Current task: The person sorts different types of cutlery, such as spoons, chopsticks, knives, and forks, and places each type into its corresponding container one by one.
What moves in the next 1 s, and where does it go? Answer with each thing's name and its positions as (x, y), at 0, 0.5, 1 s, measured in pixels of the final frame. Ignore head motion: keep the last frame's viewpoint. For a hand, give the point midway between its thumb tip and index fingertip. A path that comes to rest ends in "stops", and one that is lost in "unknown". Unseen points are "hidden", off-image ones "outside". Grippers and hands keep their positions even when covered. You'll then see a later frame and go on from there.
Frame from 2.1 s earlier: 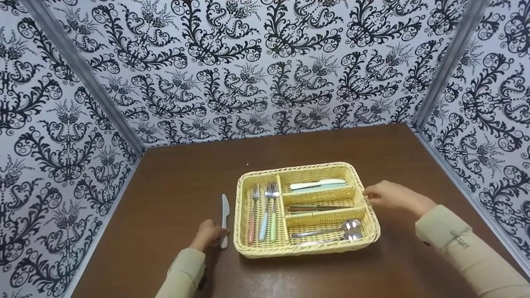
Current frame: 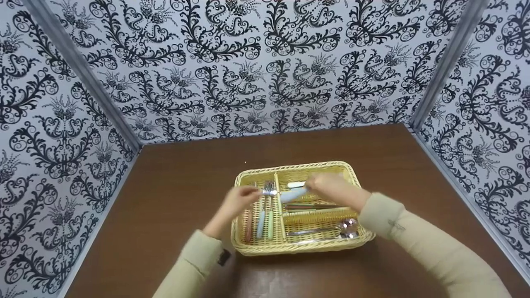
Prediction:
table knife with light blue handle: (301, 192) (305, 180) (302, 185)
left hand: (265, 197) (229, 205) (225, 209)
right hand: (309, 198) (315, 180) (309, 186)

